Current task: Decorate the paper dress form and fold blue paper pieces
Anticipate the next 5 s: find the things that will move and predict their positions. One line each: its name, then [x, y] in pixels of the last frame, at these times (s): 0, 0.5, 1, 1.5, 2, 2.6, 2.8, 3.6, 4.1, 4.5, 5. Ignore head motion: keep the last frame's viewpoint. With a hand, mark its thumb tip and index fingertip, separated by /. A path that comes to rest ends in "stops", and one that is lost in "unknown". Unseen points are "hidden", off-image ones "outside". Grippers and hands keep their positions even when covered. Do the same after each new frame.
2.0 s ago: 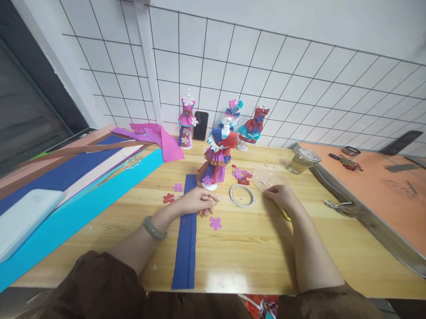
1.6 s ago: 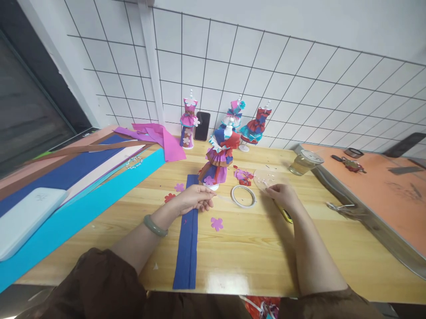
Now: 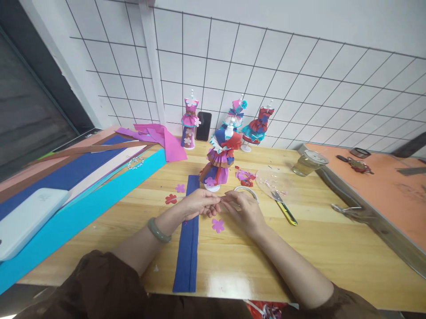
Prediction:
left hand: [222, 200]/[221, 206] [222, 200]/[220, 207] [211, 186]/[213, 186] [209, 185]/[212, 186] [221, 202]/[220, 207] [216, 197]/[217, 199] [213, 193]/[211, 194] [209, 189]/[206, 190] [209, 188]/[207, 190] [208, 187]/[206, 189] [210, 189]/[209, 192]
right hand: [226, 204]/[225, 195] [226, 204]/[224, 189] [226, 203]/[223, 195] [225, 204]/[222, 197] [223, 205]/[218, 200] [260, 185]/[260, 187] [266, 190]/[267, 193] [265, 191]/[267, 195] [265, 189]/[268, 191] [246, 189]/[244, 189] [242, 192]/[241, 195]

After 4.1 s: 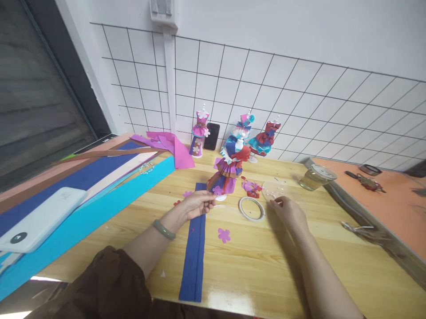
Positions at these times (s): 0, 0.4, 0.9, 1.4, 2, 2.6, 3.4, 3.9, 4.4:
red paper flower: [177, 203] [177, 203] [177, 203] [177, 203] [177, 203] [177, 203] [179, 209] [183, 193] [173, 186]
left hand: [217, 197]/[214, 198] [216, 195]/[213, 197] [218, 197]/[217, 201] [214, 204]/[207, 210] [194, 179]/[192, 184] [203, 189]/[202, 191] [181, 202]/[181, 200] [185, 189]/[182, 190] [172, 183]/[172, 180]
right hand: [272, 201]/[274, 203] [253, 200]/[251, 200] [249, 203]/[248, 205] [224, 234]/[231, 240] [228, 227]/[232, 233] [239, 210]/[237, 212] [235, 210]/[236, 216] [235, 210]/[234, 215] [247, 200]/[244, 204]

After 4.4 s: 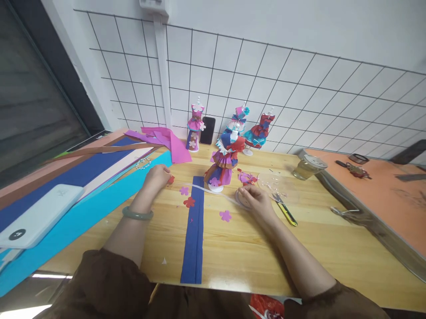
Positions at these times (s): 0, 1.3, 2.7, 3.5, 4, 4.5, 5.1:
red paper flower: [170, 180] [187, 171] [185, 172] [175, 178] [169, 182] stops
strip of white double-sided tape: [209, 191] [209, 191] [209, 191] [198, 187] [210, 206] [217, 215] [212, 218]
left hand: [170, 177]/[170, 174] [187, 170]/[185, 164] [184, 171]/[184, 166] [170, 172]/[170, 171] [203, 181]/[204, 190] [226, 202]/[235, 206] [224, 202]/[225, 203]
right hand: [243, 189]/[240, 194] [233, 126]/[242, 132] [244, 125]/[245, 127] [203, 189]/[204, 190] [222, 197]/[217, 195] [228, 220]/[217, 215] [218, 227]/[211, 223]

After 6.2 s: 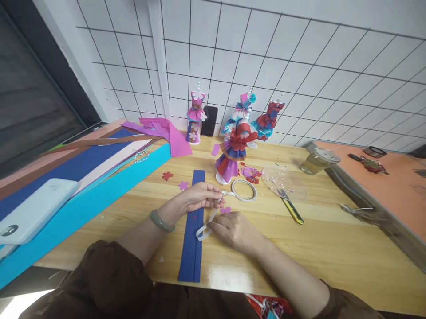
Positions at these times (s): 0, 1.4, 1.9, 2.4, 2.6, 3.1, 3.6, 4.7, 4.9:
yellow and black thread snips: [291, 207] [291, 207] [291, 207] [287, 203] [286, 202] [282, 210] [246, 205] stops
strip of white double-sided tape: [210, 221] [202, 226] stops
left hand: [224, 196]/[224, 197] [229, 202]/[230, 197] [228, 204]/[231, 197] [226, 203]/[230, 194] [225, 203]/[230, 194] [226, 203]/[230, 195] [228, 206]/[233, 197] [228, 210]/[234, 199] [227, 211]/[234, 198]
right hand: [215, 227]/[211, 227] [231, 194]/[229, 196] [236, 191]/[229, 192] unknown

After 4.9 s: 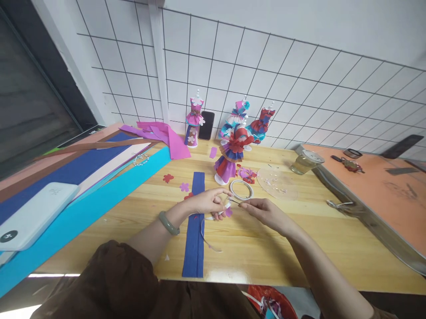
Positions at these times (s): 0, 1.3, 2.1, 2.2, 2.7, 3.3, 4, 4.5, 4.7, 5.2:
yellow and black thread snips: [242, 202] [274, 208] [292, 223] stops
strip of white double-sided tape: [202, 227] [205, 223] [207, 221] [207, 221] [206, 226] [214, 230] [214, 234] stops
left hand: [228, 209]/[233, 197] [221, 191]/[225, 185] [223, 194]/[226, 187] [223, 194]/[226, 188] [219, 186]/[219, 175] [222, 178]/[221, 177] stops
right hand: [244, 205]/[243, 215] [261, 203]/[258, 198] [227, 183]/[227, 187] [228, 184]/[228, 188] [228, 184]/[226, 185] [228, 181]/[226, 181] stops

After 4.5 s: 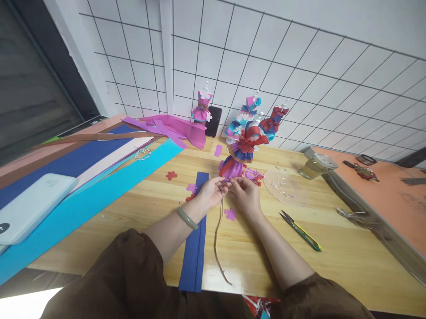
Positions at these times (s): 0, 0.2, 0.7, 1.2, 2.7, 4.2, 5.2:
strip of white double-sided tape: [216, 237] [216, 238] [216, 238] [216, 237] [216, 238] [212, 229] [213, 231]
left hand: [225, 179]/[224, 179] [225, 180]/[225, 179] [226, 180]/[225, 179] [230, 182]/[228, 179] [230, 182]/[228, 179] [221, 178]/[221, 177] [189, 200]/[187, 196]
right hand: [233, 181]/[230, 181] [234, 180]/[232, 181] [234, 179]/[233, 181] [238, 178]/[235, 182] [238, 181]/[236, 180] [239, 181]/[237, 184] [228, 192]/[229, 200]

